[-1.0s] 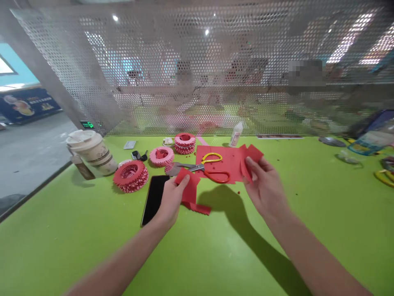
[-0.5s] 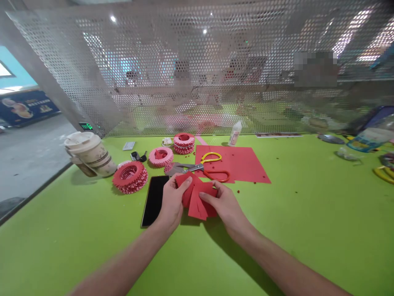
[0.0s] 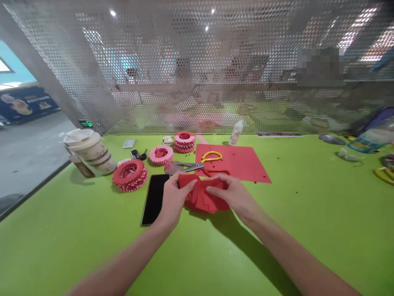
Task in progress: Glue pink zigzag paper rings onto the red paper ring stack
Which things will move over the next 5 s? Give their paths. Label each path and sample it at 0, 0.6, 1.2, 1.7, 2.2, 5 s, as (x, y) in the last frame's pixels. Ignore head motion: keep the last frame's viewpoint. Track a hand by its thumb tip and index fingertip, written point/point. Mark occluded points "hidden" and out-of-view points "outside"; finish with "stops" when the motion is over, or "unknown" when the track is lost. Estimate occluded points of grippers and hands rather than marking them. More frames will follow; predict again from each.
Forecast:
stack of small red paper pieces: (190, 189) (205, 192) (203, 204) (200, 196) (196, 206) (194, 181)
folded red paper sheet: (215, 164) (215, 164) (215, 164) (215, 164) (215, 164) (226, 146)
left hand: (199, 181)/(191, 180) (211, 187)/(207, 184) (206, 192)/(205, 186) (201, 185)/(202, 184) (202, 194)/(201, 189) (199, 179)/(202, 169)
right hand: (204, 187)/(208, 183) (205, 185)/(204, 172) (205, 186)/(196, 177) (192, 219)/(192, 185) (189, 237)/(190, 194) (225, 150)/(225, 153)

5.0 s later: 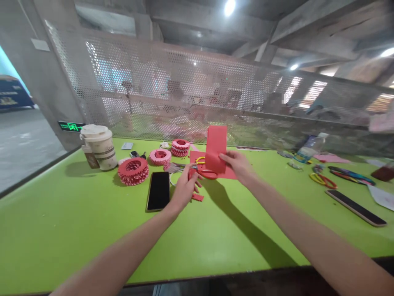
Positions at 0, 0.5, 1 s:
stack of small red paper pieces: (193, 174) (191, 179) (185, 180)
folded red paper sheet: (216, 150) (215, 192) (220, 196)
left hand: (197, 172)/(199, 166) (200, 170)/(197, 167) (192, 171)/(187, 167)
right hand: (216, 152)/(215, 155) (213, 176)/(212, 173) (212, 186)/(208, 186)

